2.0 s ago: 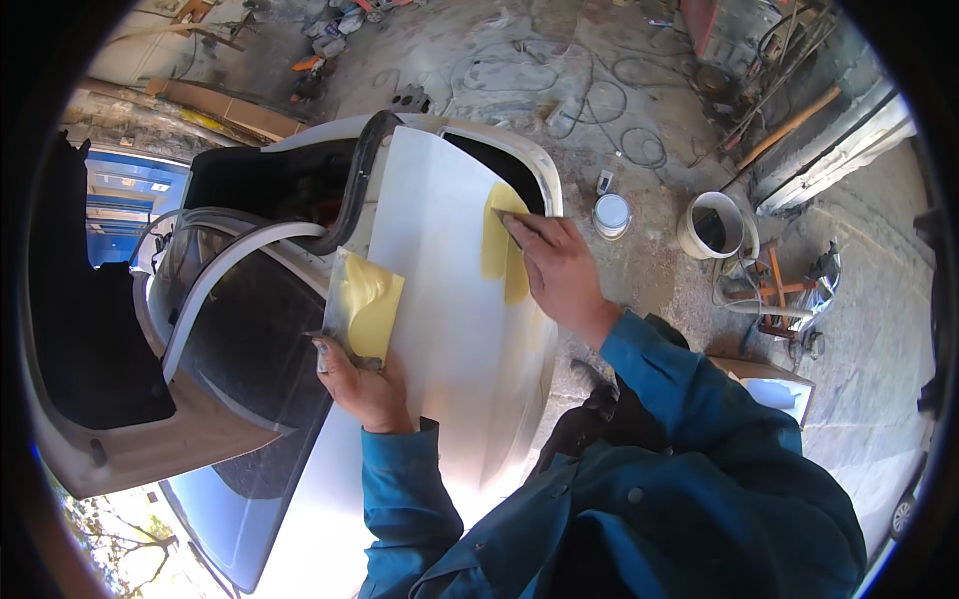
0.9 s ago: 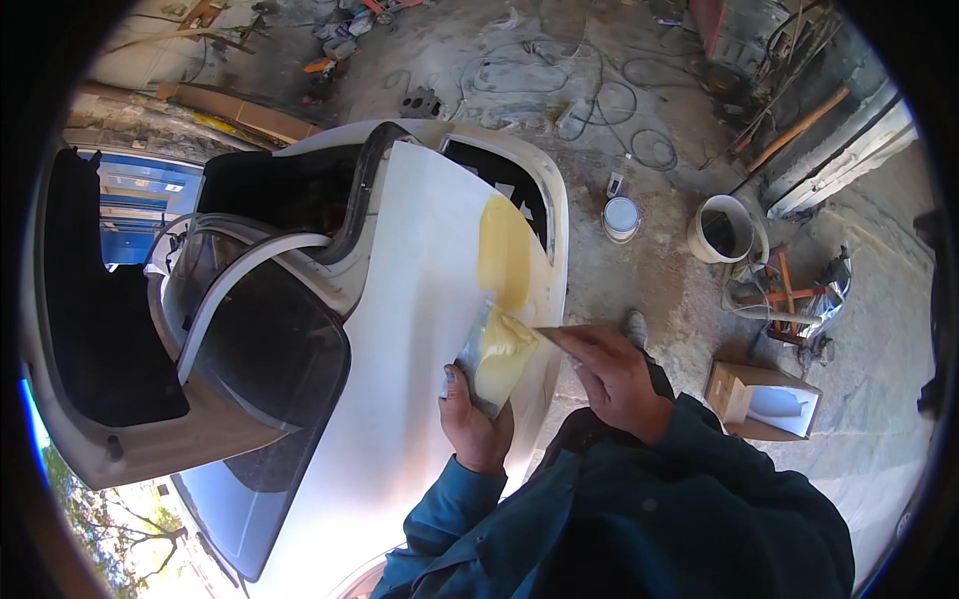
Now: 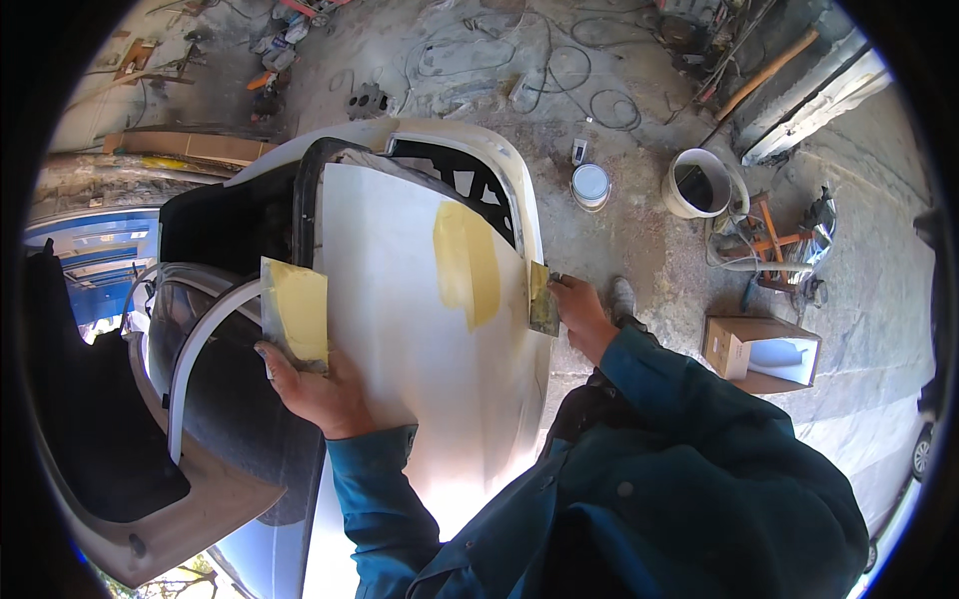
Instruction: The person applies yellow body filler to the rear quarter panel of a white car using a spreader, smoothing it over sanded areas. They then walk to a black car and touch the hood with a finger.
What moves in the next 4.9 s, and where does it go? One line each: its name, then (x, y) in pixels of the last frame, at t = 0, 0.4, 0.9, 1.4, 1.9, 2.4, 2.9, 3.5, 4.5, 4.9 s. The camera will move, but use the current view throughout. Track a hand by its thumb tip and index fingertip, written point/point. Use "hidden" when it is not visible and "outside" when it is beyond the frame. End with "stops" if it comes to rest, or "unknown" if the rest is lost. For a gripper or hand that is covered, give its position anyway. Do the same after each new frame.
small metal filler spreader: (544, 299) (534, 297) (511, 285) (538, 289) (514, 283) (494, 283) (510, 277) (538, 280) (522, 238) (548, 253)
left hand: (318, 335)/(266, 329) (314, 336)/(270, 329) (294, 338)/(278, 324) (310, 341)/(272, 331) (314, 339)/(275, 331) (300, 342)/(274, 331) (280, 350)/(278, 325) (285, 345)/(273, 323) (279, 355)/(287, 326) (261, 361)/(278, 324)
right hand: (545, 282)/(536, 284) (532, 283)/(526, 283) (504, 276)/(503, 265) (543, 273)/(534, 278) (507, 271)/(507, 264) (506, 275)/(503, 270) (506, 264)/(505, 256) (544, 267)/(535, 273) (535, 231)/(535, 233) (547, 240)/(549, 241)

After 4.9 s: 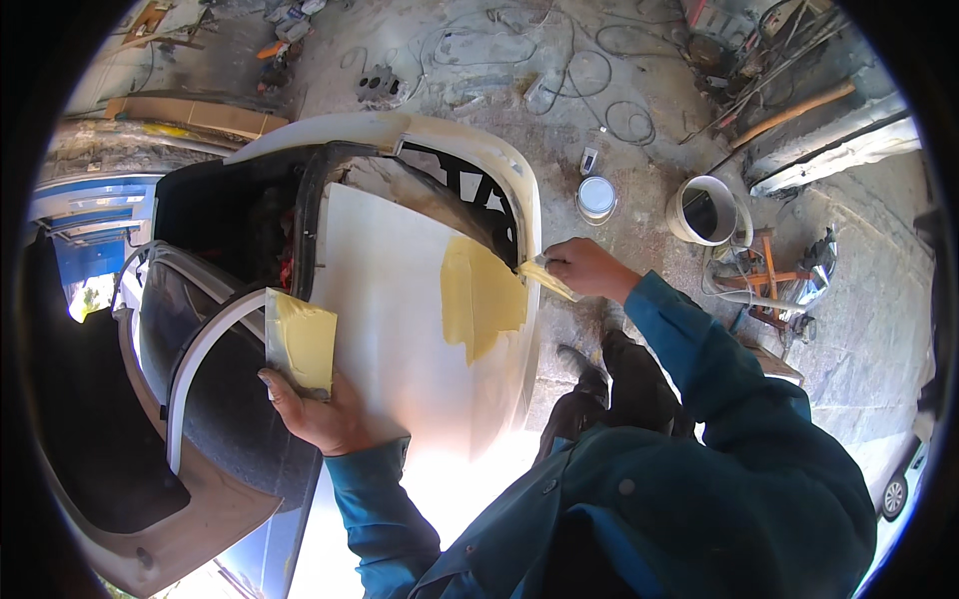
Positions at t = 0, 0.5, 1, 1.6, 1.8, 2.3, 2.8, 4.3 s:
wide metal palette blade with yellow filler: (301, 341) (302, 342) (305, 339) (303, 337) (303, 328) (314, 302) (316, 298) (318, 284)
small metal filler spreader: (550, 279) (536, 269) (493, 232) (503, 260) (494, 252) (506, 260) (492, 280) (475, 375)
left hand: (260, 378)/(277, 340) (260, 378)/(281, 336) (264, 378)/(274, 338) (264, 375)/(279, 337) (264, 365)/(281, 328) (275, 337)/(295, 307) (274, 334)/(292, 302) (286, 321)/(287, 293)
right hand: (550, 267)/(551, 266) (535, 258)/(533, 255) (497, 217)/(495, 211) (518, 274)/(508, 251) (507, 272)/(501, 244) (522, 283)/(516, 255) (497, 304)/(490, 275) (488, 402)/(461, 384)

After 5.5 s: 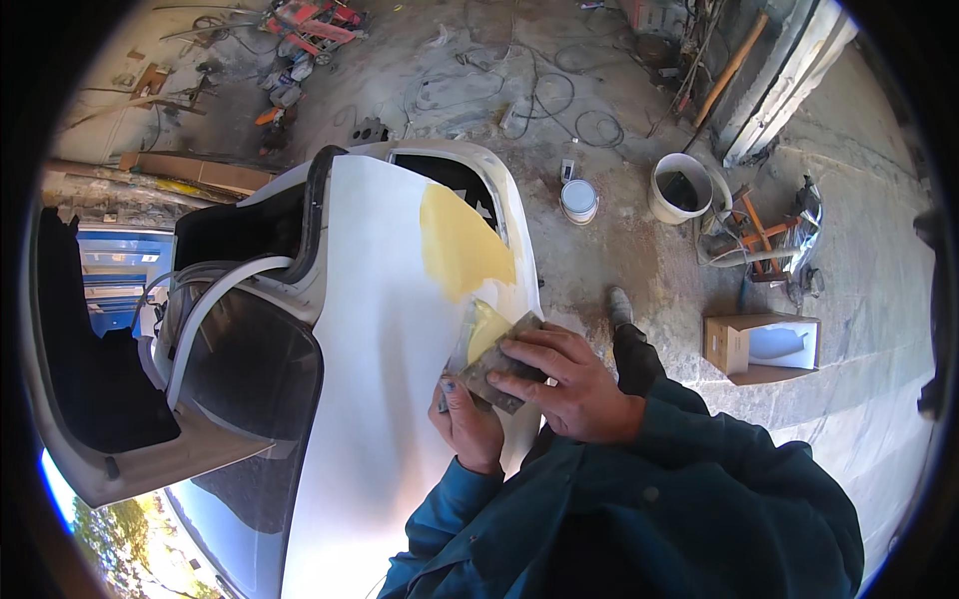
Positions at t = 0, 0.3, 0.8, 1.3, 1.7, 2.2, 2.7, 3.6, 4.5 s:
wide metal palette blade with yellow filler: (481, 337) (366, 339) (312, 331) (313, 336) (313, 339) (316, 338) (317, 341) (319, 348) (311, 337)
small metal filler spreader: (505, 362) (553, 332) (533, 297) (517, 290) (533, 301) (508, 280) (524, 287) (502, 272) (513, 305)
left hand: (442, 378)/(465, 350) (383, 376)/(324, 367) (334, 351)/(272, 349) (330, 358)/(276, 353) (327, 362)/(276, 354) (328, 360)/(281, 350) (325, 363)/(279, 354) (290, 374)/(290, 355) (330, 358)/(277, 348)
right hand: (540, 387)/(497, 375) (561, 344)/(550, 327) (533, 288)/(529, 292) (515, 289)/(513, 288) (535, 293)/(529, 293) (506, 275)/(503, 271) (526, 277)/(523, 284) (506, 268)/(504, 266) (518, 308)/(516, 301)

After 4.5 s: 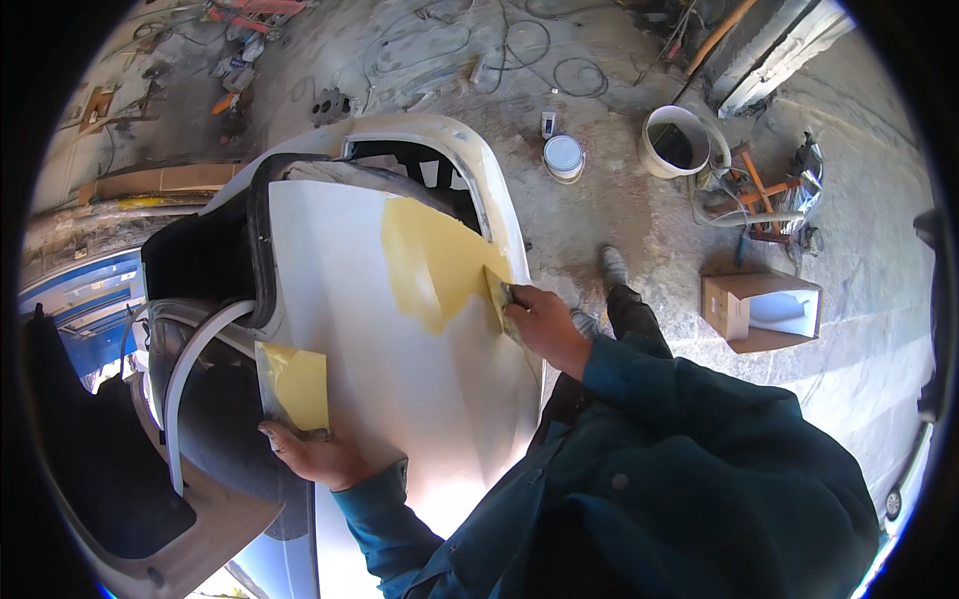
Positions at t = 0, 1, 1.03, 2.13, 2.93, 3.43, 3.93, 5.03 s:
wide metal palette blade with yellow filler: (292, 388) (290, 387) (290, 386) (289, 372) (288, 365) (288, 364) (367, 364) (296, 400)
small metal filler spreader: (502, 304) (523, 273) (517, 269) (505, 317) (514, 334) (527, 316) (543, 337) (539, 312)
left hand: (316, 404)/(262, 409) (312, 403)/(258, 409) (312, 403)/(257, 409) (315, 390)/(254, 398) (313, 386)/(254, 390) (313, 383)/(253, 385) (362, 399)/(327, 386) (321, 413)/(263, 425)
right hand: (508, 309)/(505, 298) (531, 286)/(525, 270) (528, 281)/(521, 265) (520, 336)/(509, 308) (519, 339)/(513, 321) (532, 317)/(527, 315) (556, 345)/(546, 336) (543, 304)/(534, 300)

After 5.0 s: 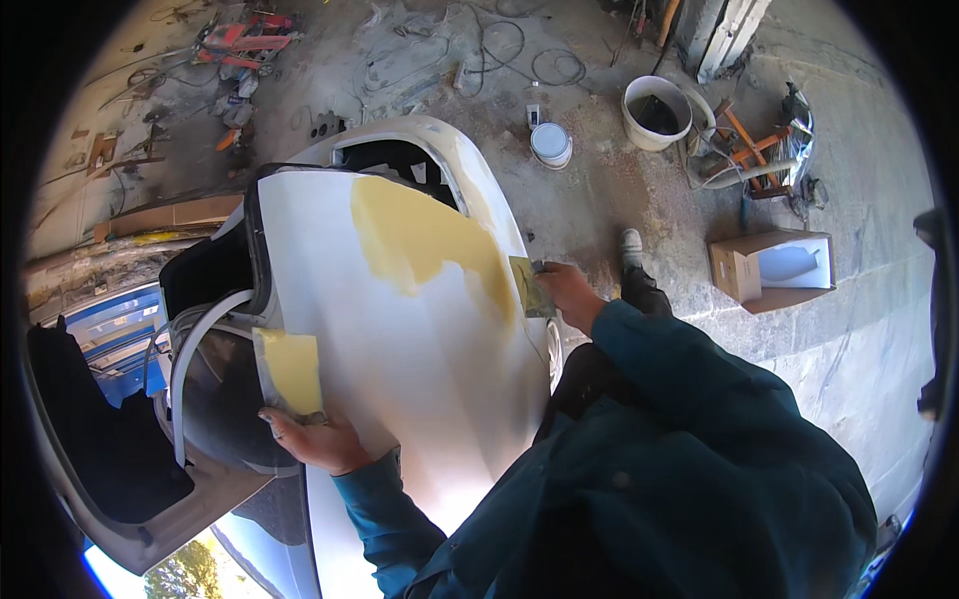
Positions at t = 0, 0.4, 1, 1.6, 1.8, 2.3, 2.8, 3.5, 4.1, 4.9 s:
small metal filler spreader: (532, 286) (520, 284) (521, 288) (500, 264) (505, 286) (502, 275) (461, 310) (522, 317) (532, 334) (530, 323)
left hand: (313, 386)/(259, 399) (305, 386)/(251, 395) (305, 392)/(250, 403) (280, 393)/(249, 405) (299, 393)/(249, 406) (304, 392)/(253, 407) (309, 386)/(253, 402) (300, 382)/(247, 393) stops
right hand: (535, 277)/(526, 275) (518, 278)/(513, 274) (522, 284)/(515, 285) (503, 266)/(499, 255) (510, 281)/(504, 273) (506, 273)/(501, 267) (466, 332)/(457, 302) (527, 320)/(523, 317) (538, 334)/(531, 334) (538, 320)/(531, 311)

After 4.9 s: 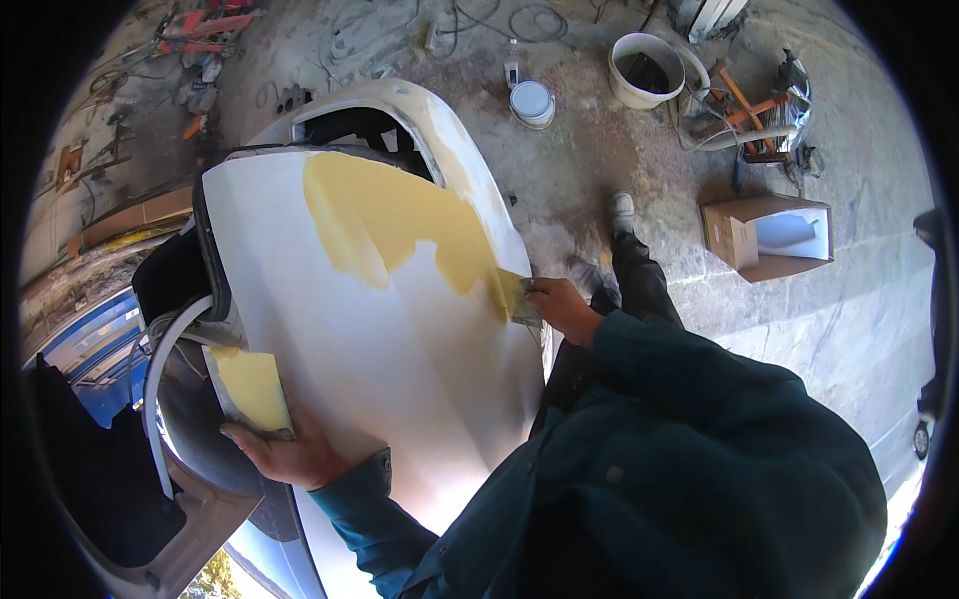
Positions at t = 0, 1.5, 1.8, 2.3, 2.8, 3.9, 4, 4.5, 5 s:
wide metal palette blade with yellow filler: (250, 391) (253, 389) (258, 389) (264, 381) (274, 372) (410, 474) (446, 484) (531, 527) (545, 535)
small metal filler spreader: (518, 298) (523, 318) (503, 304) (489, 235) (433, 242) (418, 437) (418, 424) (512, 497) (490, 520)
left hand: (270, 390)/(220, 406) (267, 394)/(222, 406) (281, 390)/(226, 415) (284, 392)/(238, 398) (256, 410)/(252, 384) (408, 505)/(398, 466) (448, 514)/(438, 474) (550, 547)/(524, 526) (564, 552)/(538, 533)
right hand: (526, 296)/(519, 285) (520, 305)/(513, 311) (501, 290)/(493, 297) (495, 224)/(498, 230) (441, 267)/(439, 252) (433, 434)/(397, 444) (433, 418)/(407, 418) (519, 494)/(500, 497) (506, 511)/(493, 510)

